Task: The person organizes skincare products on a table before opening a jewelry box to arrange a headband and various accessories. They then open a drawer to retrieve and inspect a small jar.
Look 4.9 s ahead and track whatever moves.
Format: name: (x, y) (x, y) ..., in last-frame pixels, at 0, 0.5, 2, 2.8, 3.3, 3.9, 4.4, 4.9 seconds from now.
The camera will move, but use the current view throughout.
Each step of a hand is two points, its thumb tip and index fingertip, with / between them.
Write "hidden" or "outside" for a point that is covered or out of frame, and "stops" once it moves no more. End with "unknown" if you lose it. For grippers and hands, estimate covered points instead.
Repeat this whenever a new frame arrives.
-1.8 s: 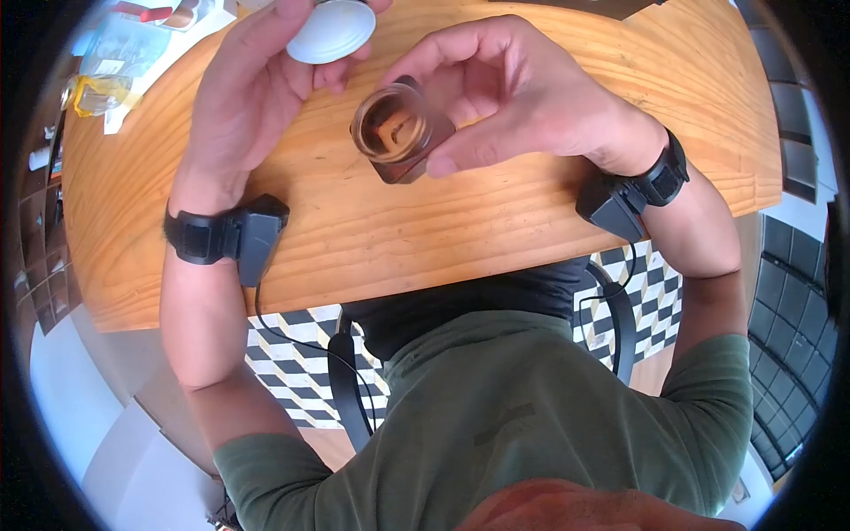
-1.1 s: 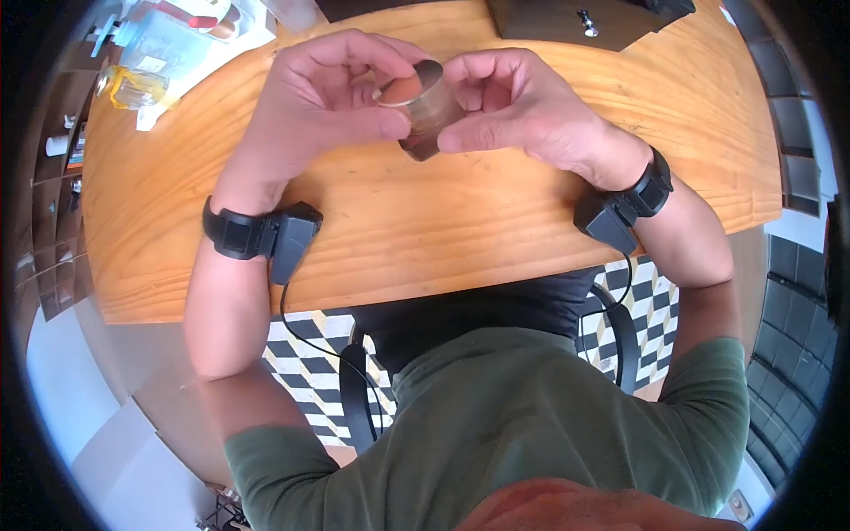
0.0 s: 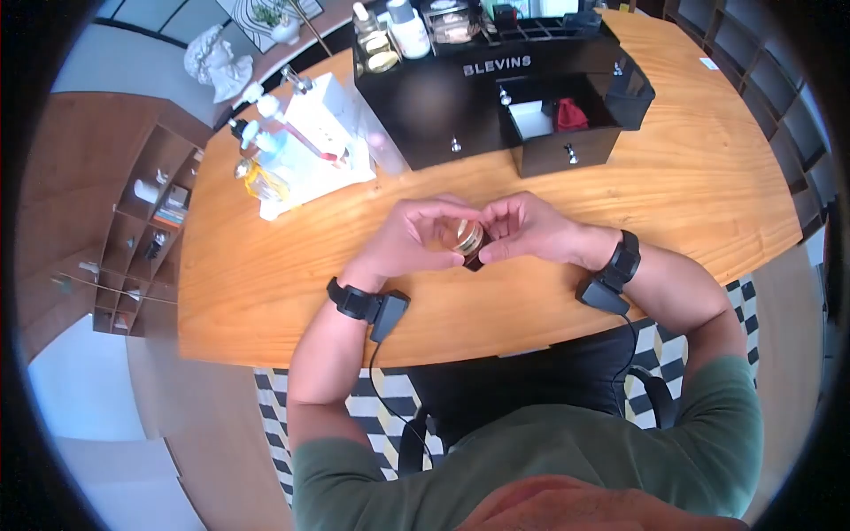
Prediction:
left hand: (460, 261)/(480, 218) (463, 266)/(479, 220) (463, 249)/(473, 202) (465, 250)/(476, 203) (467, 248)/(468, 206) (466, 252)/(469, 209) stops

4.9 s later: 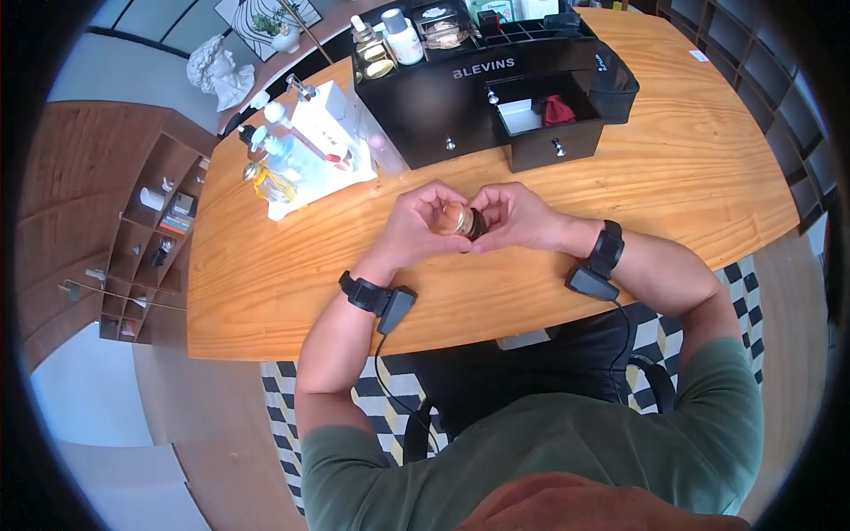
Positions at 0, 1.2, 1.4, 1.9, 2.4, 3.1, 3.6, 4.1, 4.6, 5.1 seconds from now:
right hand: (474, 247)/(472, 226) (477, 238)/(464, 215) (478, 237)/(461, 213) (476, 238)/(459, 212) (477, 242)/(464, 214) stops

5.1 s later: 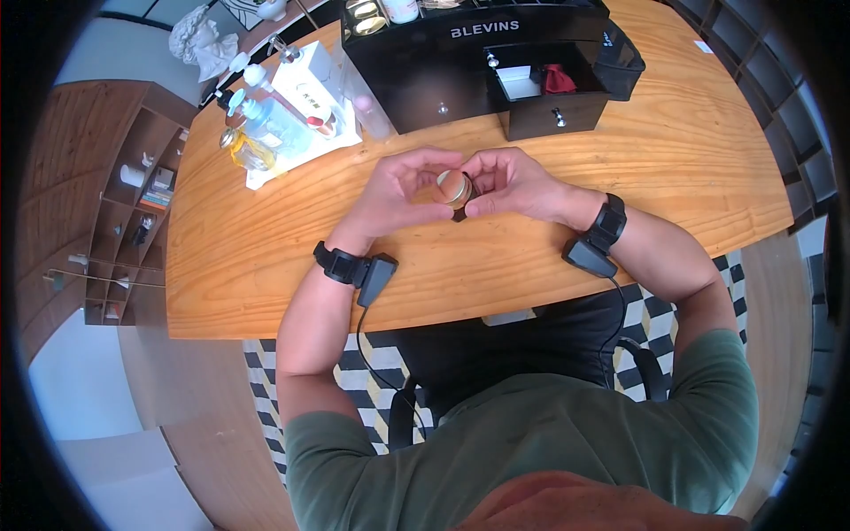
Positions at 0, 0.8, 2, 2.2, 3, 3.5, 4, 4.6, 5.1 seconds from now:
small brown glass jar: (461, 200) (462, 200) (460, 197) (462, 195) (531, 81) (530, 95) (542, 85) (524, 107) (527, 113)
round gold jar lid: (453, 187) (455, 187) (453, 183) (452, 182) (543, 69) (534, 79) (545, 69) (523, 96) (525, 106)
left hand: (452, 211)/(458, 160) (453, 211)/(461, 170) (451, 203)/(457, 170) (451, 201)/(456, 171) (428, 154)/(428, 167) (433, 158)/(430, 173) (436, 161)/(430, 174) stops
right hand: (470, 214)/(455, 185) (471, 213)/(457, 186) (466, 208)/(453, 182) (467, 208)/(455, 180) (536, 105)/(530, 66) (537, 107)/(546, 84) (550, 91)/(556, 75) (536, 111)/(542, 94) (547, 113)/(539, 107)

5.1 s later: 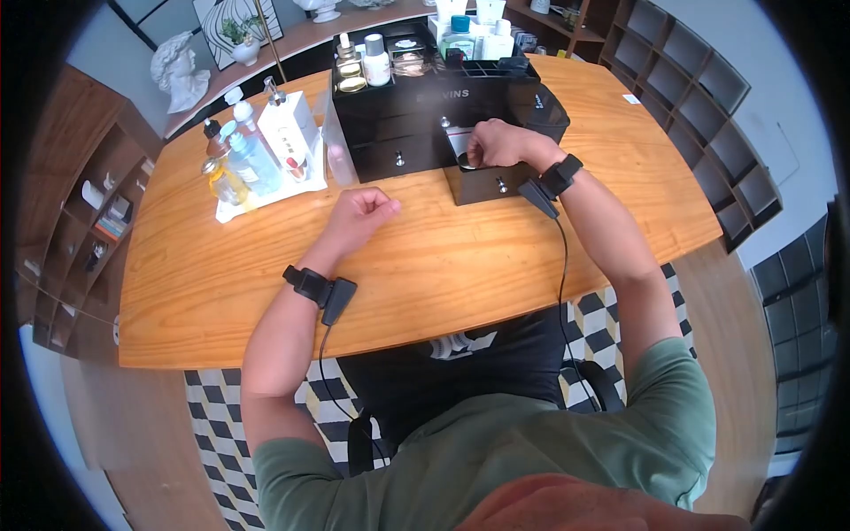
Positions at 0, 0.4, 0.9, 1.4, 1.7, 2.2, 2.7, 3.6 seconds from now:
right hand: (484, 164)/(478, 160) (485, 167)/(477, 161) (483, 165)/(479, 159) (479, 162)/(477, 153) (479, 163)/(473, 156) (509, 162)/(509, 147) (519, 176)/(522, 165) (493, 182)/(485, 139)

